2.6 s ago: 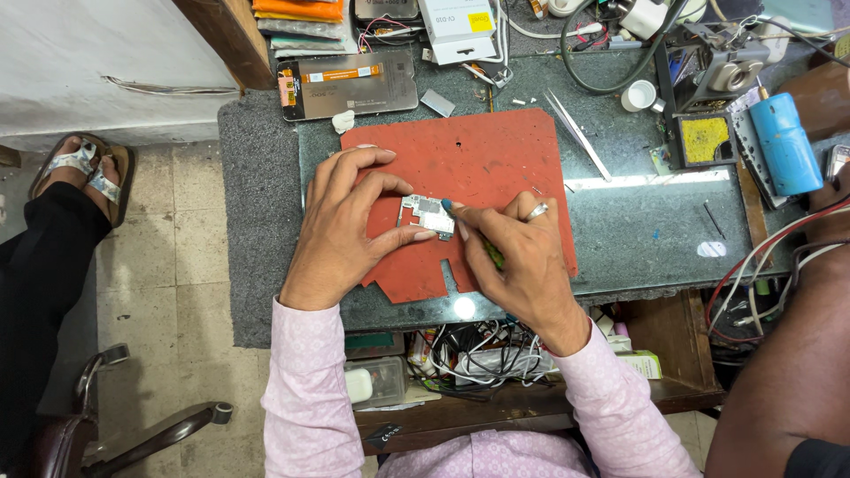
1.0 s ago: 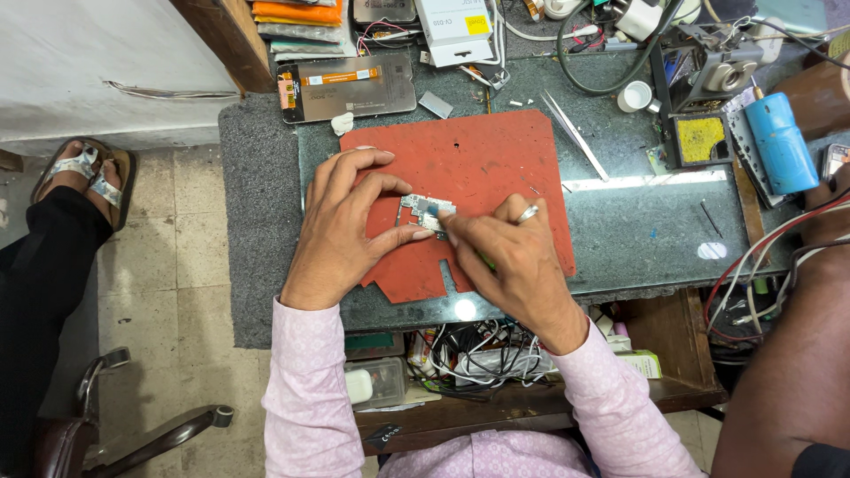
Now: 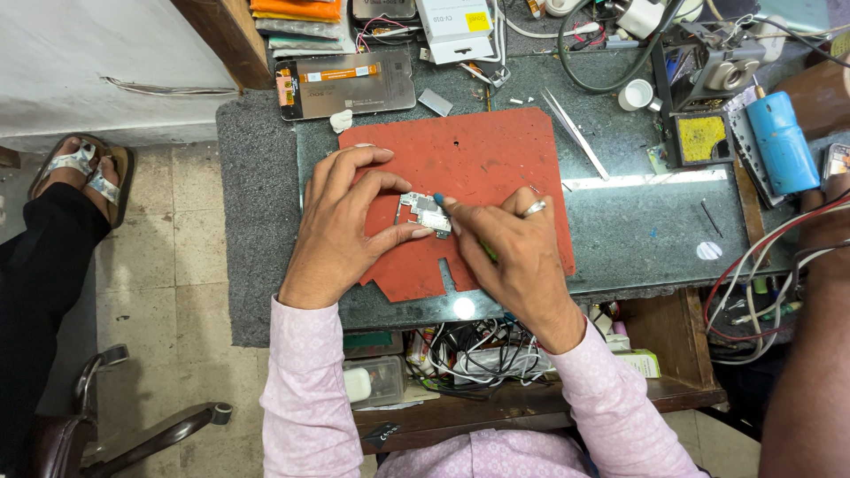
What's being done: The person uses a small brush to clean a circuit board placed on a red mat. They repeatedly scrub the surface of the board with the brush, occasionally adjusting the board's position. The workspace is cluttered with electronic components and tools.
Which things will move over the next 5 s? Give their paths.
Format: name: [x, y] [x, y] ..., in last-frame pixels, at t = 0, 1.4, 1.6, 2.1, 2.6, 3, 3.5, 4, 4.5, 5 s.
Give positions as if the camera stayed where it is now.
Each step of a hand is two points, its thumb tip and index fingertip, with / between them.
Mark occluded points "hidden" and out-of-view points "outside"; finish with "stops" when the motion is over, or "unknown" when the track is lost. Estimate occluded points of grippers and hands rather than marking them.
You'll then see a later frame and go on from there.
right hand: [459, 229]/[444, 200] [460, 229]/[450, 204] [462, 229]/[453, 205] [447, 251]/[435, 222] [456, 231]/[448, 204] [459, 233]/[446, 205] [458, 229]/[449, 202] [444, 243]/[430, 213] [456, 229]/[439, 202] [446, 241]/[433, 214]

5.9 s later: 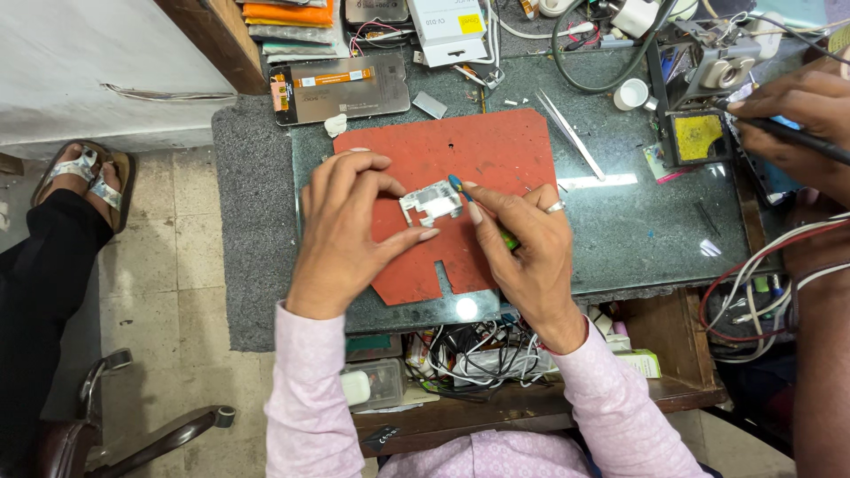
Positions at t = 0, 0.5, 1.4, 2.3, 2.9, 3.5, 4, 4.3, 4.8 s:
small phone circuit board: [430, 203] [444, 199] [449, 195] stops
blue and green toothbrush: [499, 228] [466, 243] [484, 233] [480, 238] [499, 225] [486, 246] [490, 235] [490, 243] [496, 212]
left hand: [429, 238]/[397, 197] [431, 242]/[410, 199] [438, 239]/[413, 199] [439, 238]/[417, 202] [444, 254]/[421, 230] [440, 248]/[436, 161] [444, 246]/[442, 169] stops
right hand: [473, 212]/[469, 183] [443, 242]/[427, 210] [462, 219]/[454, 195] [459, 225]/[452, 208] [477, 213]/[476, 186] [466, 229]/[459, 214] [469, 217]/[465, 201] [470, 223]/[462, 211] [494, 200]/[491, 179]

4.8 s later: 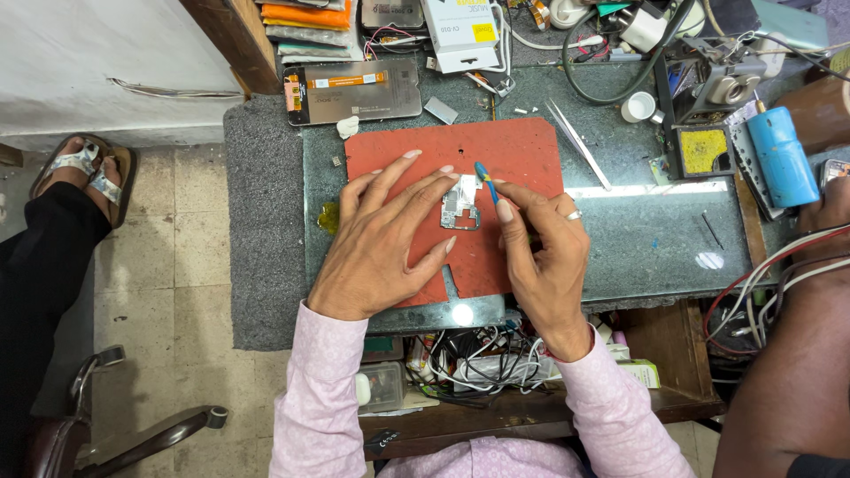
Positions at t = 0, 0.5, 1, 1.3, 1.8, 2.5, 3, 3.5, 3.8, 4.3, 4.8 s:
small phone circuit board: [461, 202] [463, 208] [459, 209] [459, 210] [438, 206] [441, 210] stops
blue and green toothbrush: [503, 218] [521, 205] [511, 208] [507, 213] [516, 204] [524, 202] [523, 203] [517, 206] [502, 211] [517, 204] [508, 205]
left hand: [449, 247]/[452, 175] [452, 252]/[452, 170] [468, 258]/[435, 165] [470, 251]/[430, 181] [461, 242]/[419, 171] [441, 235]/[437, 189] [434, 241]/[442, 197] stops
right hand: [502, 206]/[499, 185] [510, 209]/[520, 180] [505, 213]/[506, 192] [498, 211]/[497, 195] [514, 207]/[509, 197] [538, 212]/[511, 198] [534, 219]/[503, 204] [527, 221]/[494, 204] [511, 231]/[478, 218] [525, 221]/[492, 204] [517, 223]/[483, 209]

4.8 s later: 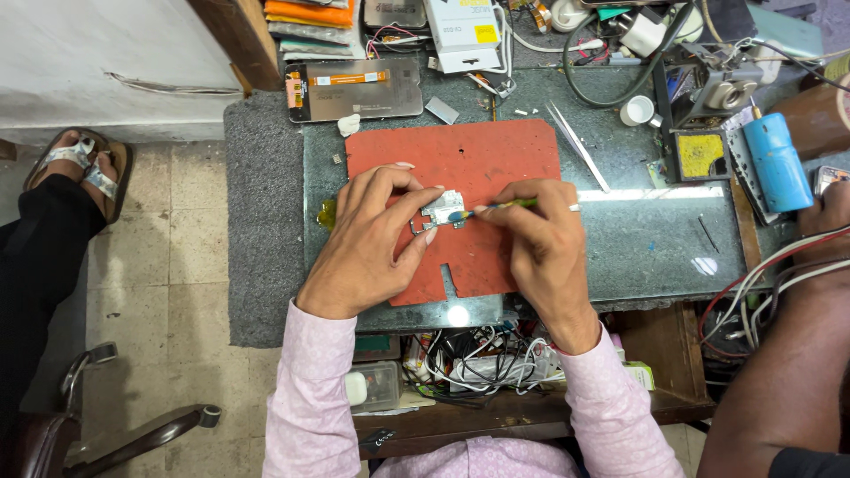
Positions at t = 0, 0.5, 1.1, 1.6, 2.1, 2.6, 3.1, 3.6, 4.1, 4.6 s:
blue and green toothbrush: [509, 204] [493, 211] [519, 197] [501, 204] [498, 206] [512, 200] [522, 196] [517, 199] [512, 203] [495, 208]
right hand: [517, 222]/[484, 208] [505, 232]/[466, 218] [522, 218]/[488, 201] [505, 222]/[473, 208] [509, 228]/[469, 212] [520, 223]/[486, 206] [528, 218]/[495, 196] [529, 221]/[493, 200] [518, 219]/[484, 201] [504, 227]/[469, 212]

